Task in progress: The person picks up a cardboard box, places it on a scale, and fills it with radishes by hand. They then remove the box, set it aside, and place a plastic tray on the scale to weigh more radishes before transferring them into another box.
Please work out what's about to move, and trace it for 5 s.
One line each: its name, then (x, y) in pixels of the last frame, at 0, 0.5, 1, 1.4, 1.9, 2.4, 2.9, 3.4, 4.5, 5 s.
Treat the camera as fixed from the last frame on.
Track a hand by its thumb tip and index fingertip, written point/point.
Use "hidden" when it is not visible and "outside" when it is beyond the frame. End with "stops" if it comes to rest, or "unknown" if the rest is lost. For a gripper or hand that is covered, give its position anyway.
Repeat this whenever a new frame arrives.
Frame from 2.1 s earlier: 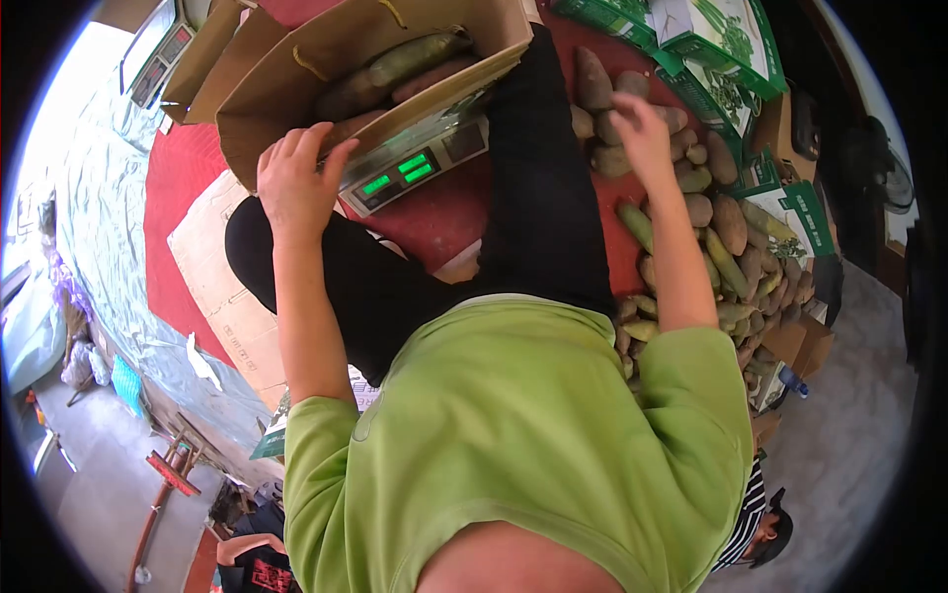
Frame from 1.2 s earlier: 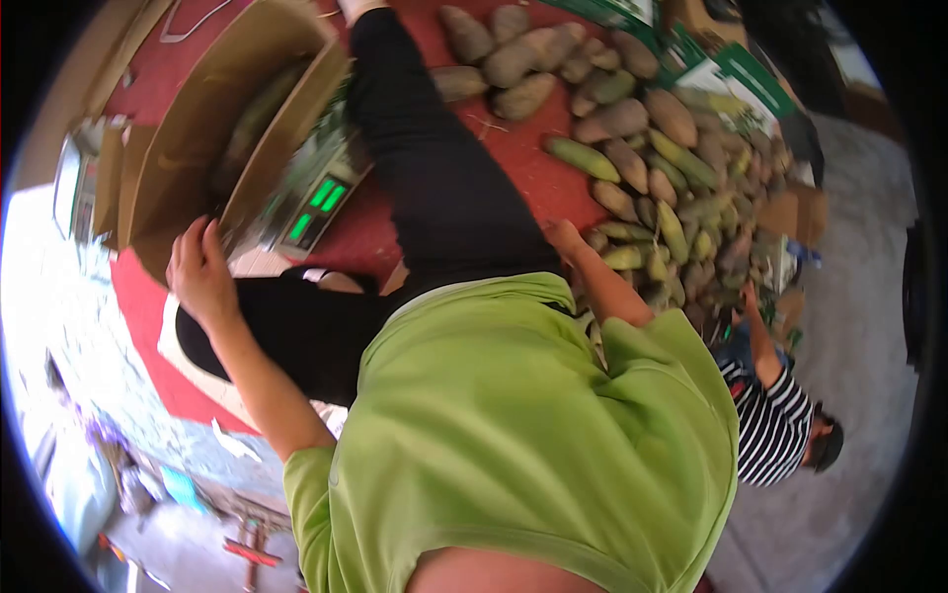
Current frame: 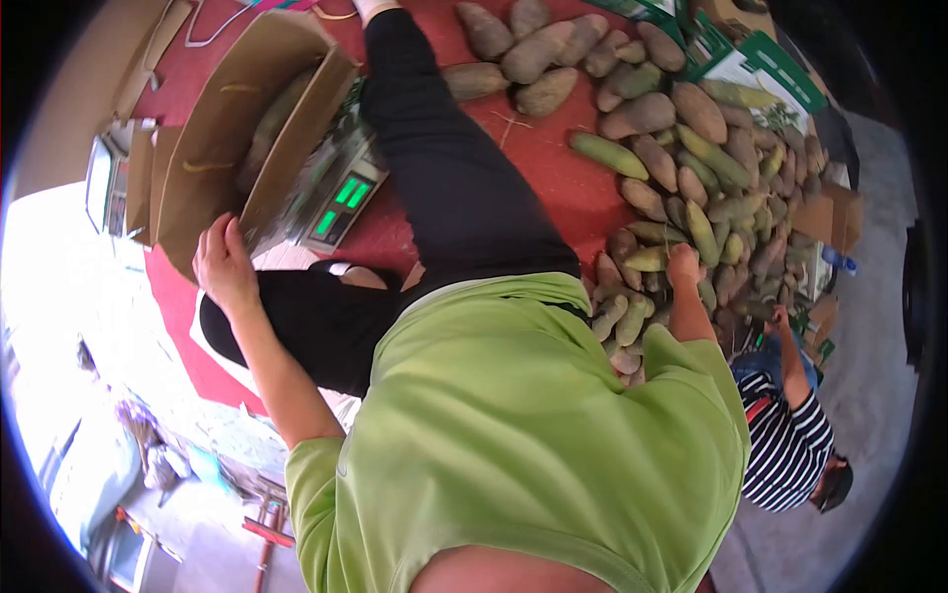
open cardboard box with yellow handles: (259, 145) (249, 160) (237, 166) (229, 182) (232, 182) (241, 174) (243, 168) (241, 158) (235, 155) (196, 196)
green radish with long root: (649, 259) (651, 257) (628, 136) outside (255, 174) stops
left hand: (230, 221)/(228, 216) (230, 221)/(225, 219) (225, 223)/(221, 224) (222, 224)/(219, 226) (212, 228)/(209, 227) (218, 223)/(216, 222) (220, 221)/(218, 220) (219, 222)/(218, 220) (190, 257)/(194, 273) (179, 285)/(188, 291)
right hand: (670, 249)/(673, 245) (668, 249)/(669, 249) (654, 118)/(640, 116) outside (368, 32)/(365, 19) (581, 204)/(574, 201) (565, 215)/(561, 213) (544, 208)/(546, 206) (306, 43)/(347, 30) (221, 59)/(244, 49)

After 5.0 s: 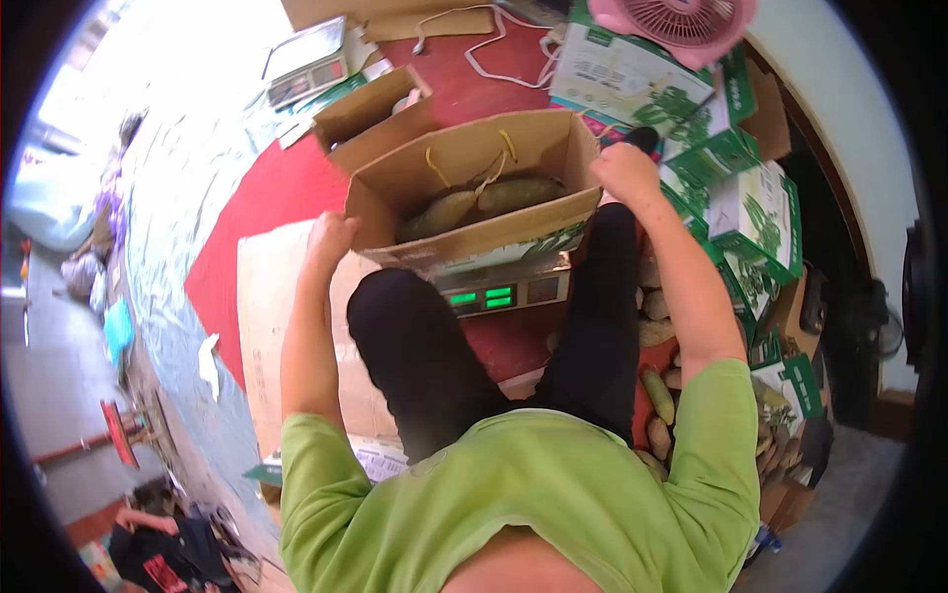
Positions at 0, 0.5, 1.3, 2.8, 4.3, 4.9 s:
open cardboard box with yellow handles: (474, 200) (293, 276) (325, 420) hidden hidden hidden
green and white cardboard box: (755, 215) (755, 215) (755, 215) (755, 215) (756, 219) (753, 278)
left hand: (357, 222)/(348, 232) (239, 335)/(241, 338) (236, 429)/(235, 433) (500, 232)/(496, 226) stops
right hand: (600, 164)/(604, 171) (376, 208)/(383, 200) (328, 353)/(339, 341) (694, 297)/(691, 299) (768, 265)/(751, 271) (735, 325)/(735, 330)

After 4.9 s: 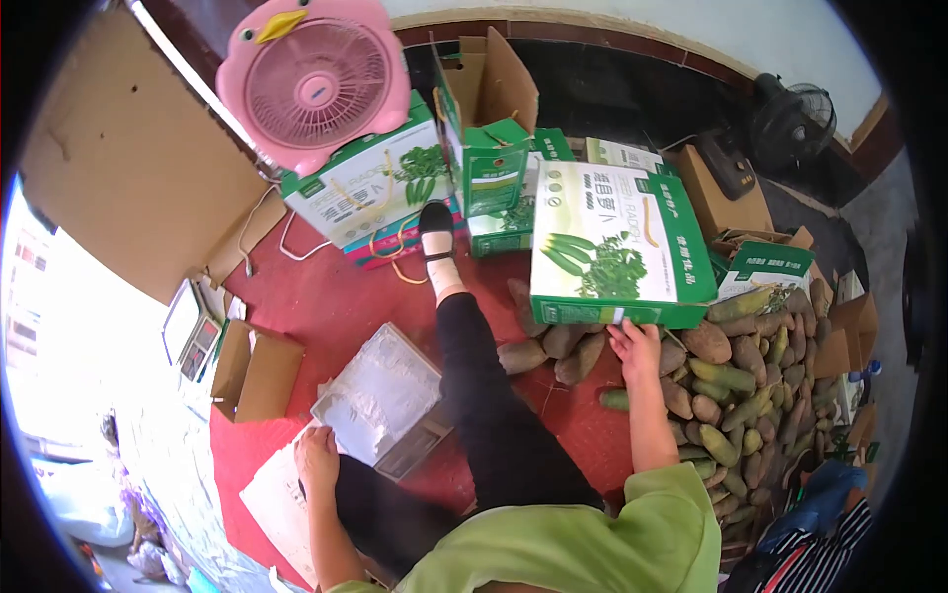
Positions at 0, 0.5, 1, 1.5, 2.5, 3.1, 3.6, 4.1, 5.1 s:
green and white cardboard box: (619, 245) (667, 275) (447, 217) (298, 389) (326, 398) (338, 403) stops
left hand: (330, 435)/(328, 433) (318, 455)/(317, 450) (307, 464)/(302, 454) (286, 483)/(273, 469) (288, 478)/(280, 475) (286, 478)/(266, 473) (285, 472)/(273, 475) stops
right hand: (625, 319)/(634, 317) (694, 389)/(705, 380) (585, 378)/(588, 353) (391, 380)/(378, 372) (572, 409)/(569, 397) (596, 456)/(593, 453) (637, 480)/(639, 475) (620, 524)/(623, 501) (608, 437)/(611, 418)

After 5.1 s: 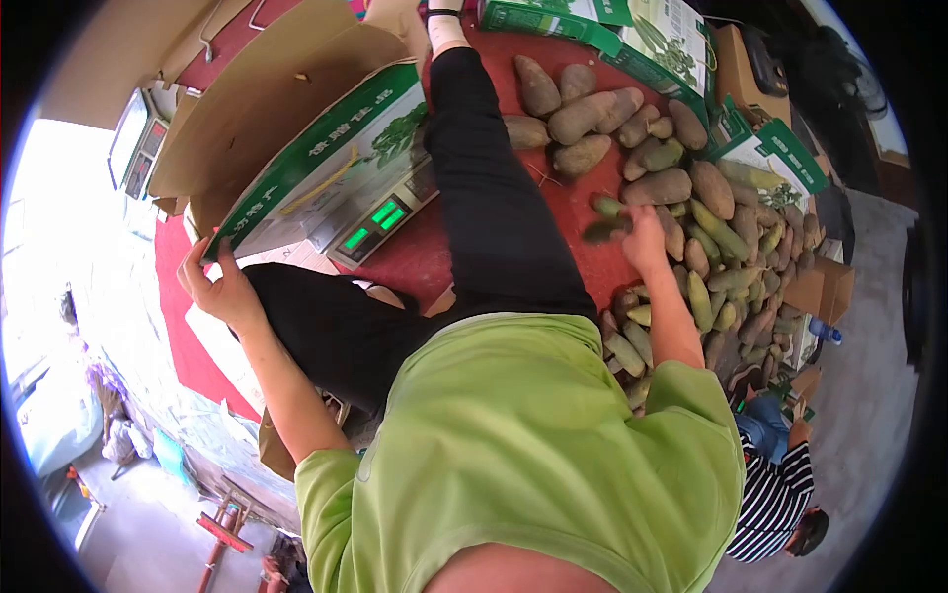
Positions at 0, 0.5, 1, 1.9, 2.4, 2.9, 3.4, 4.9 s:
green and white cardboard box: (296, 141) (301, 130) (312, 137) (277, 144) (289, 138) stops
slender green radish: (607, 230) (561, 131) (572, 178) hidden hidden hidden (578, 184) (578, 184)
large reddish-brown radish: (579, 117) (579, 117) (579, 117) (579, 117) (579, 117) (579, 117) (579, 117) (574, 69)
left hand: (220, 240)/(206, 241) (220, 245)/(204, 245) (218, 246)/(203, 246) (224, 269)/(168, 266) (339, 360)/(274, 360) (390, 376)/(334, 359) (341, 308)/(297, 278) (256, 249)/(189, 252)
right hand: (617, 234)/(623, 213) (589, 138)/(597, 112) (594, 171)/(602, 149) (610, 174)/(617, 159) (518, 162)/(515, 148) (566, 175)/(559, 169) (599, 233)/(599, 227) (575, 79)/(591, 53)

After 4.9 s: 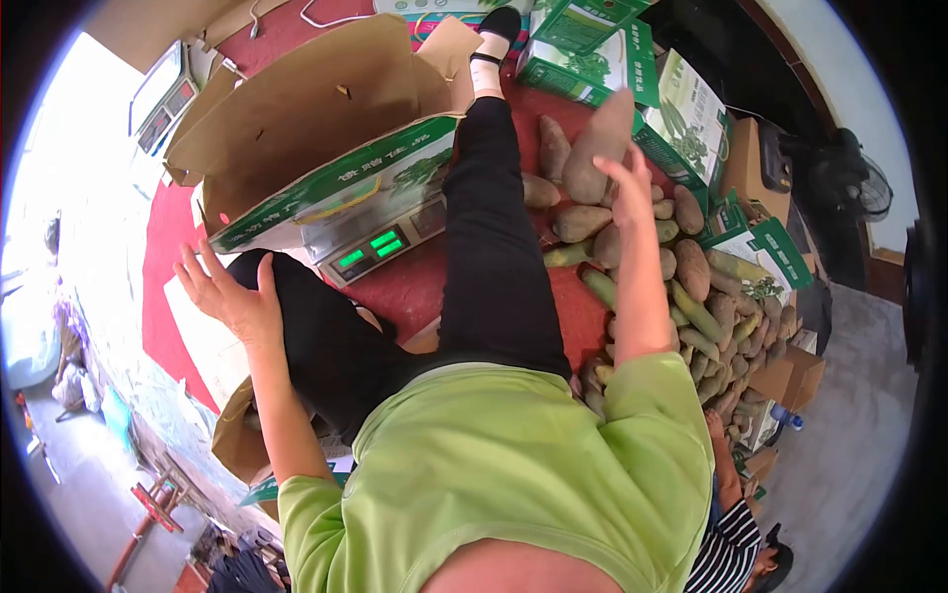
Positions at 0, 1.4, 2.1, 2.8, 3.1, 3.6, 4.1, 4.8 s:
green and white cardboard box: (326, 141) (324, 142) (332, 140) (325, 144) (320, 143) (308, 152) (319, 150) (331, 152)
plump brown radish: hidden (610, 286) (583, 263) (581, 217) (596, 105) (329, 108) (347, 145) (347, 145)
left hand: (263, 252)/(200, 238) (243, 247)/(239, 240) (251, 241)/(242, 234) (249, 244)/(244, 235) (248, 247)/(243, 234) (247, 248)/(244, 237) (250, 247)/(246, 239) (254, 239)/(243, 234)
right hand: (597, 160)/(617, 135) (435, 112)/(411, 80) (584, 263)/(607, 278) (565, 234)/(595, 219) (580, 119)/(629, 84) (367, 142)/(337, 92) (435, 102)/(424, 75) (596, 293)/(621, 281)

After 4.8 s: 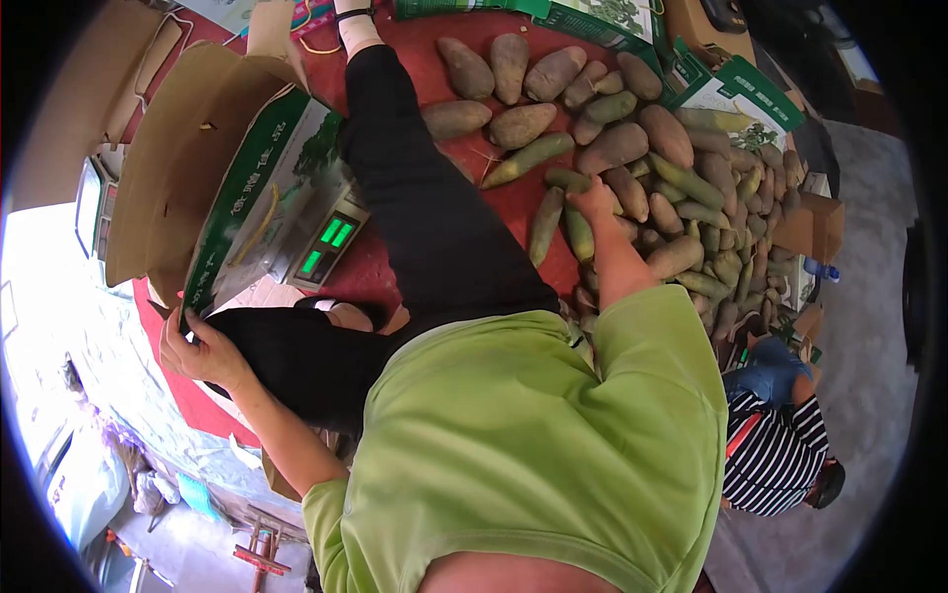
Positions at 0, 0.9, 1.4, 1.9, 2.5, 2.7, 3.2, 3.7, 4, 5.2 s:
green and white cardboard box: (230, 185) (217, 177) (206, 185) (204, 204) (207, 215) (217, 211) (218, 214) (217, 214) (213, 214) (212, 230)
olive-brown radish: (521, 125) (535, 122) (517, 70) (205, 90) hidden hidden hidden hidden hidden hidden
right hand: (568, 195)/(592, 173) (514, 135)/(503, 114) (509, 71)/(537, 56) (171, 101)/(178, 19) (446, 67)/(447, 48) (537, 168)/(542, 157) (524, 227)/(530, 215) (776, 229)/(771, 206) (649, 206)/(641, 196) (381, 70)/(373, 52)

